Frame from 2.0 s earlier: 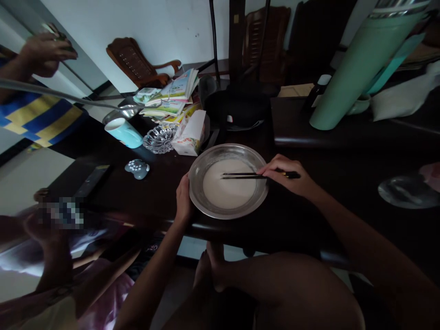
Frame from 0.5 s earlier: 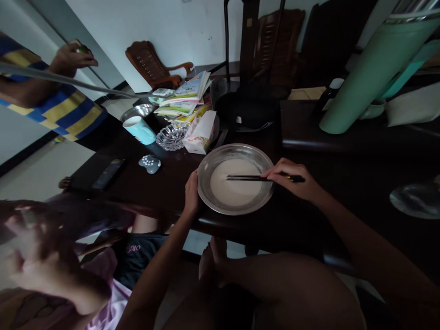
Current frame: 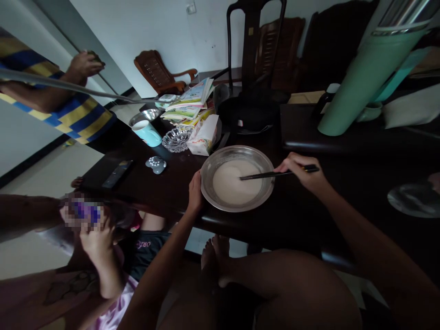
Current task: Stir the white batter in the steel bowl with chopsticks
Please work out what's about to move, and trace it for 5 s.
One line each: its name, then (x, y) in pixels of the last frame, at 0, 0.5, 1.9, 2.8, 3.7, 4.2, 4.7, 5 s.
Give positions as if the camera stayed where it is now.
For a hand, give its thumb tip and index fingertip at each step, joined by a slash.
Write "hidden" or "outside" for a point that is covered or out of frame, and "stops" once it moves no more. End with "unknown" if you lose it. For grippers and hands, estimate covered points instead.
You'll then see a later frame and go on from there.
pair of black chopsticks: (278, 173) (281, 179) (267, 177) (284, 175) (268, 178) (276, 170) (281, 176) (285, 171)
right hand: (280, 163)/(277, 175) (282, 163)/(280, 178) (273, 169)/(271, 176) (283, 159)/(281, 174) (278, 166)/(275, 174) (282, 163)/(279, 173) (283, 161)/(281, 175) (286, 158)/(284, 172)

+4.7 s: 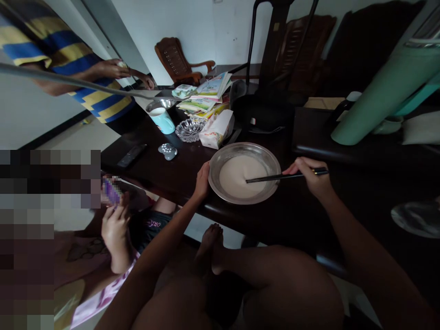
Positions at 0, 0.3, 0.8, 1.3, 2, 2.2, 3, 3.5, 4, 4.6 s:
pair of black chopsticks: (287, 176) (291, 172) (277, 177) (280, 171) (276, 173) (291, 174) (281, 177) (273, 179) (280, 172) (276, 179)
right hand: (290, 162)/(286, 175) (294, 159)/(290, 172) (286, 164)/(283, 175) (287, 164)/(283, 173) (285, 164)/(283, 173) (292, 158)/(288, 172) (288, 163)/(284, 175) (281, 169)/(280, 178) stops

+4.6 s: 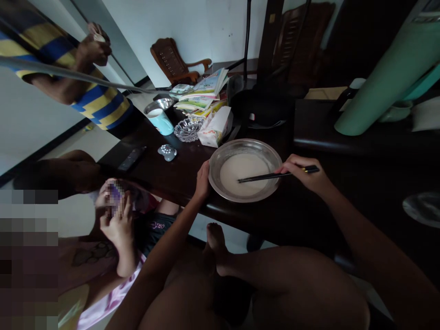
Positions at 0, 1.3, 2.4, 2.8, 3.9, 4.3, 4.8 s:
pair of black chopsticks: (278, 175) (278, 168) (277, 167) (280, 166) (281, 167) (279, 168) (279, 175)

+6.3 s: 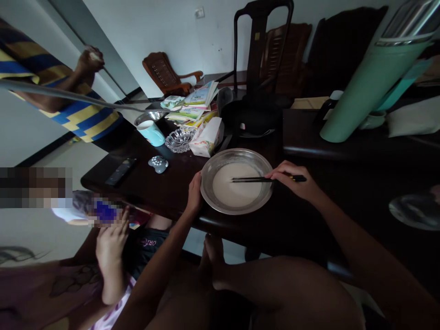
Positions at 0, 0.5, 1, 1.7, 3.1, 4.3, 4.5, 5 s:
pair of black chopsticks: (269, 180) (280, 179) (265, 184) (270, 185) (275, 185) (265, 180) (279, 182) (264, 181)

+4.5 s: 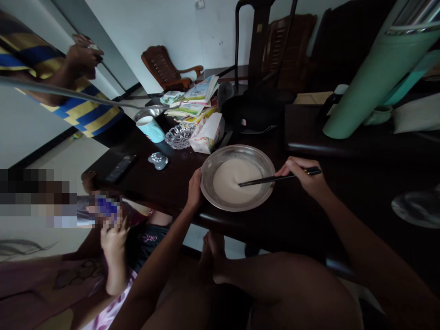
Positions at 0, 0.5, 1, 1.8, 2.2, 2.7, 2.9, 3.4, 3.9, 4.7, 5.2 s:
pair of black chopsticks: (279, 178) (264, 177) (279, 172) (281, 175) (276, 178) (261, 180) (279, 176) (263, 181) (274, 173) (280, 175) (264, 180)
right hand: (279, 164)/(277, 179) (273, 171)/(270, 177) (280, 164)/(276, 176) (282, 161)/(278, 176) (277, 165)/(275, 178) (270, 173)/(267, 178) (279, 164)/(277, 177) (272, 171)/(269, 179) (277, 166)/(274, 176) (279, 163)/(276, 176) (272, 173)/(268, 178)

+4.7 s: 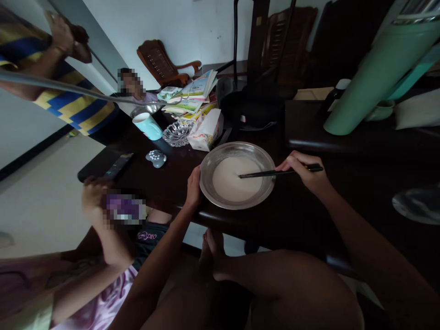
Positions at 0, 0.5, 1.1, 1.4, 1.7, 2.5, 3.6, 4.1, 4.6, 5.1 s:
pair of black chopsticks: (280, 172) (265, 178) (274, 178) (275, 176) (277, 172) (270, 179) (265, 175) (280, 172) (267, 179) (268, 173)
right hand: (280, 160)/(276, 173) (273, 170)/(269, 175) (276, 165)/(273, 177) (277, 164)/(274, 176) (277, 163)/(275, 175) (274, 167)/(271, 177) (272, 169)/(269, 175) (280, 161)/(277, 174) (274, 168)/(271, 177) (273, 168)/(270, 174)

